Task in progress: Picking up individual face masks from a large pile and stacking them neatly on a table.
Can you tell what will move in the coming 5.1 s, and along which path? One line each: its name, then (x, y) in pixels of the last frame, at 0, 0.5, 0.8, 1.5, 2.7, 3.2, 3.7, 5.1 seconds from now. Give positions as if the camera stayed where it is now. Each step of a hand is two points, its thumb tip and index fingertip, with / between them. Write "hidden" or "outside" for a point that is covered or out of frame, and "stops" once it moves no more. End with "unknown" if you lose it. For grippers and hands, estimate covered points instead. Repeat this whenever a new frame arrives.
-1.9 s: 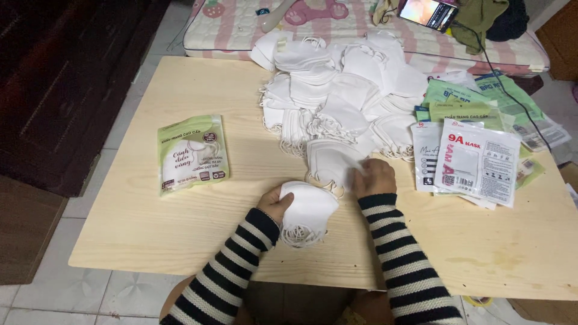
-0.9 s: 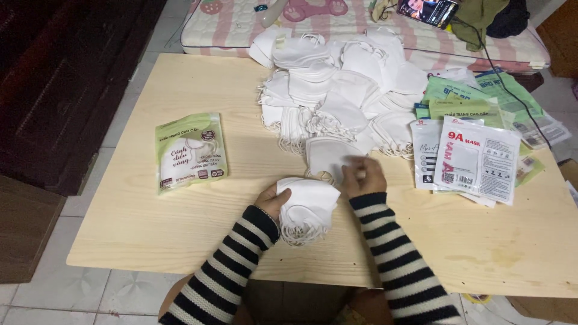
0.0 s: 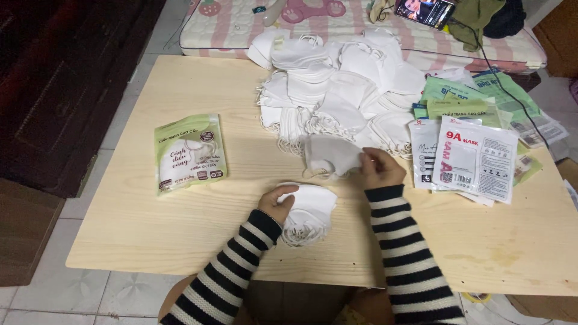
stack of white face masks: (307, 213) (305, 208) (306, 209) (307, 209) (307, 214) (306, 206) (308, 209) (301, 197)
white face mask: (334, 155) (314, 193) (311, 197) (312, 197) hidden hidden hidden hidden
white face mask: hidden (329, 154) (329, 154) (329, 154) (326, 171) (307, 195) (311, 198) hidden
left hand: (293, 195)/(297, 184) (289, 175)/(296, 184) (291, 184)/(292, 185) (287, 183)/(287, 177) (289, 184)/(293, 181) (289, 182)/(291, 180) (289, 186)/(291, 183) (272, 172)/(275, 168)
right hand: (363, 154)/(364, 149) (339, 188)/(340, 181) (338, 190)/(339, 184) (335, 188)/(337, 182) (349, 162)/(355, 158) (325, 186)/(330, 184) (347, 166)/(352, 156) (394, 104)/(418, 81)

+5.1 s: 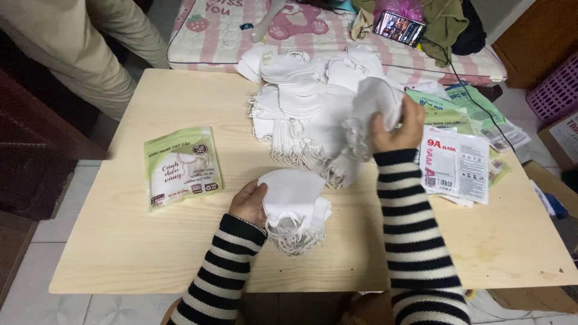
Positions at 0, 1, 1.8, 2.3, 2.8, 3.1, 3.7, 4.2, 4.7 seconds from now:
stack of white face masks: (294, 208) (292, 207) (304, 218) stops
small bundle of white face masks: (372, 116) (339, 156) (342, 162) stops
white face mask: hidden hidden (339, 174) (345, 180) (324, 208) (322, 210) (318, 210) (313, 210) (308, 211)
left hand: (265, 183)/(268, 180) (263, 184)/(264, 179) (286, 196)/(288, 189) (286, 200)/(288, 195) (283, 196)/(286, 192) (284, 194)/(286, 190) (285, 195)/(288, 191) (279, 193)/(284, 193) (283, 195)/(287, 194)
right hand: (380, 116)/(401, 94) (326, 177)/(332, 142) (347, 173)/(351, 164) (359, 169)/(367, 157) (331, 193)/(334, 187) (327, 195)/(329, 188) (322, 196)/(324, 192) (320, 194)/(322, 190) (314, 197)/(315, 191)

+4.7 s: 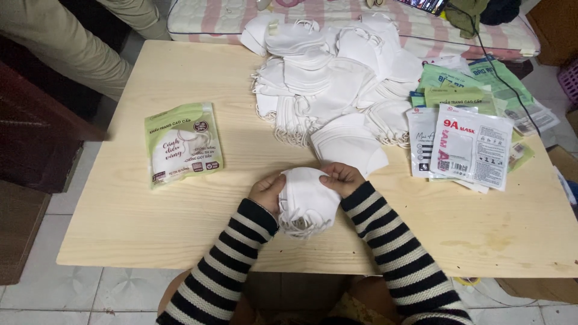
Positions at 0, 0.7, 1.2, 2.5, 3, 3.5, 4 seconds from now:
white face mask: (312, 191) (322, 191) (325, 185) hidden hidden hidden hidden
white face mask: hidden hidden hidden (336, 175) (312, 196) hidden hidden
left hand: (286, 175)/(290, 174) (275, 172)/(278, 175) (279, 172)/(286, 175) (285, 181)/(291, 172) (292, 183)/(291, 179) (291, 181)/(295, 175) (288, 177)/(292, 172)
right hand: (317, 178)/(319, 172) (332, 180)/(339, 174) (330, 175)/(330, 168) (344, 164)/(346, 160) (339, 160)/(342, 149) (349, 157)/(361, 135) (364, 145)/(369, 144)

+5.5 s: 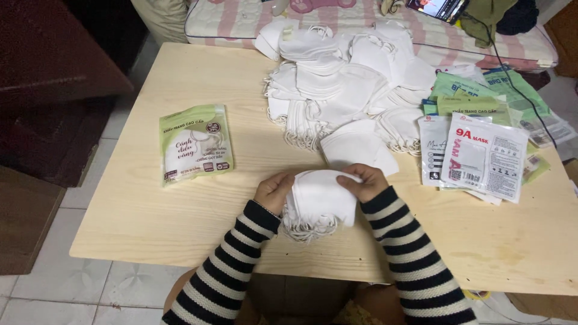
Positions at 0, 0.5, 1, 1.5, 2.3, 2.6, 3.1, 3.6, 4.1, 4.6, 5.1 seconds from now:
white face mask: hidden hidden (354, 152) (322, 191) (320, 192) hidden hidden hidden hidden hidden hidden
white face mask: hidden hidden hidden hidden (347, 155) (336, 167) (321, 192) hidden hidden hidden hidden
white face mask: hidden hidden hidden hidden hidden hidden hidden hidden (350, 148) (322, 185) (319, 187)
left hand: (292, 172)/(297, 171) (298, 178)/(302, 175) (300, 177)/(304, 172) (291, 174)/(295, 167) (296, 188)/(304, 181) (301, 180)/(302, 182) (298, 187)/(298, 190) (301, 185)/(301, 186) (295, 175)/(299, 170) (289, 169)/(296, 170) (295, 174)/(300, 173)
right hand: (338, 178)/(340, 172) (354, 154)/(368, 129) (376, 144)/(383, 141) (336, 176)/(336, 165) (366, 146)/(370, 144) (353, 155)/(359, 148) (354, 151)/(362, 136) (352, 160)/(369, 126) (366, 142)/(371, 139) (341, 173)/(343, 162) (337, 173)/(343, 168)

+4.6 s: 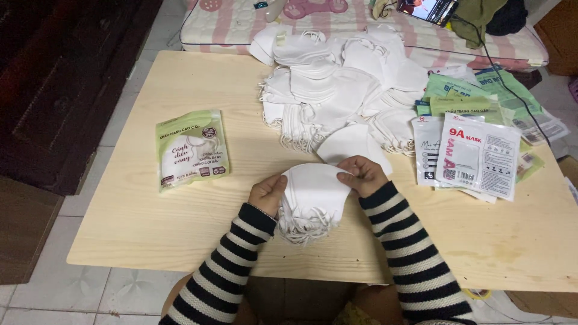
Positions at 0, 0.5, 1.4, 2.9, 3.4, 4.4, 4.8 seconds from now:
stack of white face masks: (310, 205) (311, 204) (312, 204) (309, 205) (309, 213) (335, 151) (335, 151)
white face mask: hidden hidden hidden (237, 150) (234, 152) (283, 180) (281, 172)
white face mask: hidden hidden hidden hidden hidden (334, 168) (323, 182)
left hand: (285, 173)/(292, 174) (291, 177)/(296, 177) (295, 188)/(289, 167) (211, 157)/(207, 153) (210, 159)/(210, 154) (269, 171)/(275, 163) (268, 167)/(276, 162)
right hand: (336, 176)/(339, 165) (333, 175)/(339, 171) (345, 151)/(349, 117) (388, 324)/(384, 297) (305, 210)/(304, 172) (345, 162)/(345, 151) (338, 175)/(345, 159)

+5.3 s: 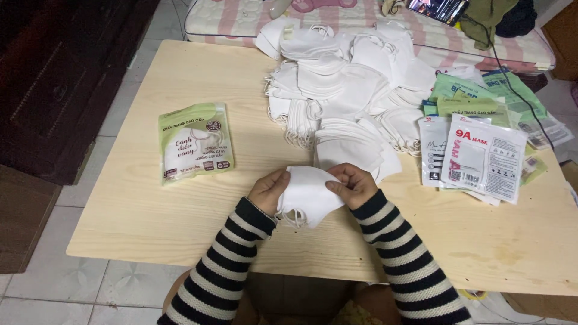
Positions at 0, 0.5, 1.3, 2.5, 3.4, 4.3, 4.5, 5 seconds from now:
white face mask: (291, 188) (301, 195) (305, 204) (309, 206) (294, 196) (298, 197) (294, 192) (291, 195)
white face mask: (312, 193) (304, 194) (306, 203) (312, 204) hidden hidden hidden hidden
white face mask: hidden hidden hidden (335, 162) (308, 197) (301, 193) hidden hidden
white face mask: hidden hidden hidden hidden hidden (338, 165) (337, 168) (317, 198)
left hand: (288, 173)/(298, 174) (296, 175)/(302, 178) (303, 183)/(309, 184) (300, 183)/(305, 188) (284, 170)/(293, 168) (285, 173)/(290, 175) (279, 171)/(285, 170) (285, 170)/(292, 169)
right hand: (326, 184)/(327, 172) (319, 182)/(317, 175) (317, 188)/(313, 187) (339, 161)/(349, 136) (310, 195)/(316, 181) (343, 164)/(354, 156) (353, 160)/(355, 158) (324, 184)/(331, 178)

